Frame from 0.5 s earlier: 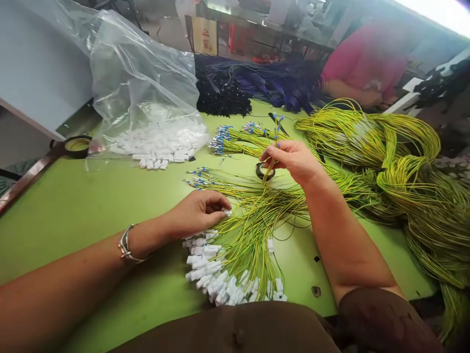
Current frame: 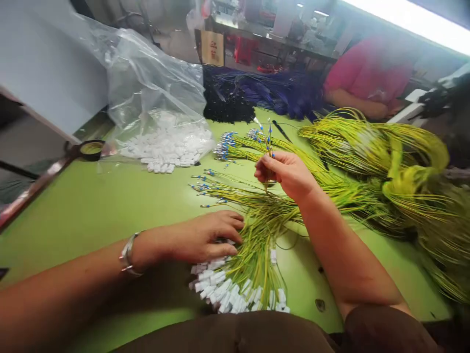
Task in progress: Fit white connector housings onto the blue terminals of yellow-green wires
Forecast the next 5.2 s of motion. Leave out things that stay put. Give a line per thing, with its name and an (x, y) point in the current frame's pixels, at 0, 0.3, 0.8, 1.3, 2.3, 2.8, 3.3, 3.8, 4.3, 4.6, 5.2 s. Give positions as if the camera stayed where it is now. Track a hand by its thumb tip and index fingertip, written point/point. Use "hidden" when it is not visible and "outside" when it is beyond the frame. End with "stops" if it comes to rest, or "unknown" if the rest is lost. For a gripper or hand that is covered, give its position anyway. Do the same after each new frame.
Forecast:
bundle of yellow-green wires with blue terminals: (288, 207) (296, 205) (298, 209) (280, 211) (298, 207) (289, 209) (291, 207) (298, 207) (294, 208) stops
white connector housing: (235, 227) (236, 233) (238, 244) (232, 242) stops
white connector housing: hidden hidden hidden hidden (179, 166) (220, 193) (218, 193) (207, 192) (217, 192) (221, 193) (219, 197)
right hand: (261, 159)/(257, 169) (227, 201)/(226, 206) (234, 189)/(235, 195) (223, 202)/(223, 207) (230, 188)/(233, 189) (230, 192)/(238, 194) (228, 194)/(235, 197) (232, 191)/(240, 195) (229, 193)/(238, 198) (229, 195)/(238, 199) (228, 200)/(234, 204)

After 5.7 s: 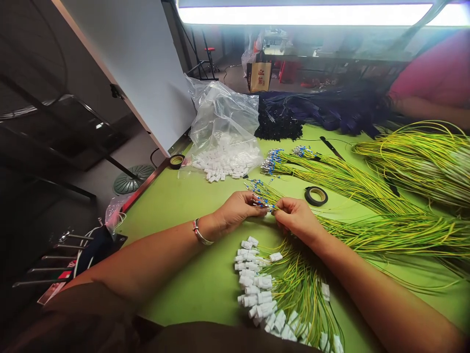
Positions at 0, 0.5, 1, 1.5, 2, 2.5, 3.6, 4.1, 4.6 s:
bundle of yellow-green wires with blue terminals: (349, 233) (344, 234) (339, 233) (355, 233) (347, 232) (346, 231) (345, 233) (341, 234) (350, 232)
white connector housing: (267, 209) (261, 226) (245, 226) stops
white connector housing: hidden hidden hidden hidden (260, 197) (261, 202) (259, 213) (248, 230) (248, 230)
left hand: (274, 213)/(269, 207) (268, 232)/(272, 228) (226, 173)/(227, 175) (235, 179)/(238, 178) (260, 195)/(259, 191) (265, 198)/(258, 199) (268, 209)/(260, 209) (244, 195)/(240, 197) (239, 184)/(241, 184)
right hand: (274, 215)/(276, 217) (275, 206)/(276, 209) (275, 205)/(276, 209) (273, 204)/(274, 210) (271, 207)/(273, 212) (270, 209)/(272, 214) (268, 215)/(268, 221) (274, 204)/(275, 202) (272, 204)/(275, 209)

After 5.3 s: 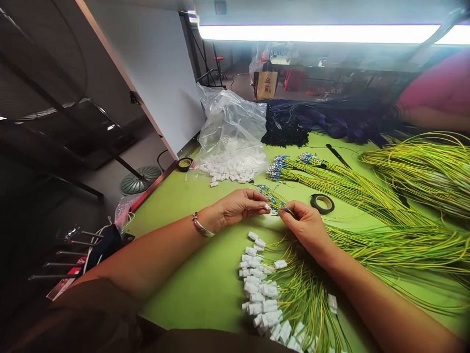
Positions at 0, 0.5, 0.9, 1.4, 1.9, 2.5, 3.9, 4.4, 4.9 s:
white connector housing: (267, 207) (268, 209) (267, 211) (265, 211) (263, 249) (259, 230) stops
left hand: (267, 206)/(266, 201) (270, 209)/(268, 203) (275, 211)/(268, 207) (277, 213)/(269, 209) (259, 244)/(262, 241) (224, 184)/(225, 185) (267, 197)/(264, 202) (271, 202)/(268, 204) (274, 205)/(267, 212)
right hand: (279, 211)/(285, 219) (279, 213)/(283, 221) (279, 215)/(281, 222) (274, 216)/(276, 223) (281, 209)/(282, 209) (280, 212)/(285, 216) (277, 212)/(279, 218) (280, 211)/(281, 218) (276, 217)/(278, 223)

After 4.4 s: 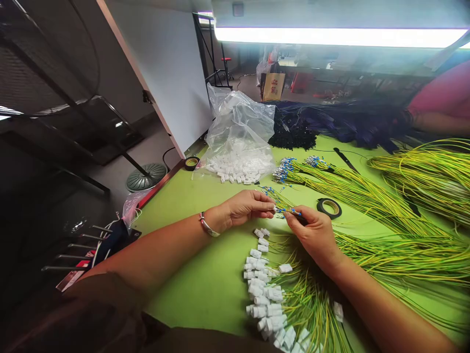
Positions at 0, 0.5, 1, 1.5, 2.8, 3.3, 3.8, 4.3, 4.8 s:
white connector housing: (275, 210) (274, 215) (274, 220) (274, 221) (260, 233) stops
white connector housing: hidden hidden hidden hidden hidden hidden (273, 208) (273, 215) (273, 219)
left hand: (278, 205)/(275, 206) (281, 208)/(273, 214) (283, 212)/(272, 215) (283, 212)/(272, 216) (247, 186)/(252, 188) (262, 192)/(260, 191) (276, 207)/(272, 202) (281, 213)/(274, 209) (282, 218)/(273, 212)
right hand: (287, 214)/(287, 221) (282, 220)/(284, 226) (282, 223)/(282, 229) (282, 226)/(282, 230) (284, 214)/(287, 218) (286, 212)/(290, 219) (285, 217)/(288, 224) (280, 220)/(281, 226) (280, 221)/(285, 230)

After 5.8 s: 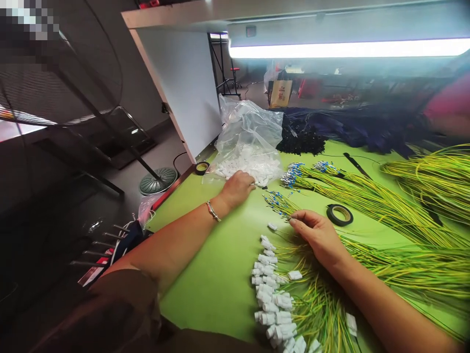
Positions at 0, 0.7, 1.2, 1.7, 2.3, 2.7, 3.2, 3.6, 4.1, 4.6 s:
white connector housing: hidden (275, 204) (276, 211) (278, 215) (280, 217) (282, 220) (282, 223) (278, 225) (270, 235) (270, 235)
left hand: (253, 187)/(253, 187) (279, 202)/(279, 202) (285, 206)/(277, 212) (287, 209)/(278, 216) (287, 211)/(280, 218) (288, 213)/(279, 220) (290, 217)/(280, 222) (283, 224)/(275, 228) (255, 188)/(257, 186) (266, 191)/(265, 191)
right hand: (289, 220)/(289, 221) (294, 219)/(291, 221) (291, 221)/(290, 222) (287, 221)/(287, 222) (292, 227)/(288, 226) (290, 228)/(287, 230) (290, 229)/(288, 237) (289, 227)/(286, 226) (287, 228)/(284, 225) (290, 224)/(288, 220)

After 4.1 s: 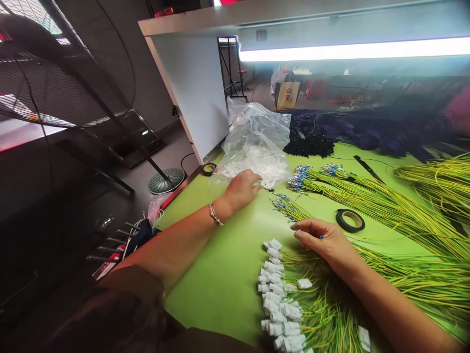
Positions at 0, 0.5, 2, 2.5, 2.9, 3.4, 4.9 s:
white connector housing: hidden hidden (294, 223) (296, 229) (296, 229) (293, 232) (285, 239)
left hand: (263, 190)/(265, 188) (274, 194)/(273, 194) (298, 225)/(295, 217) (302, 230)/(296, 224) (300, 233)/(297, 226) (296, 229)/(296, 227) (280, 209)/(284, 205)
right hand: (296, 233)/(292, 229) (299, 228)/(296, 224) (303, 234)/(303, 240) (298, 233)/(301, 239) (302, 237)/(301, 238) (301, 238)/(300, 241) (301, 223)/(299, 216)

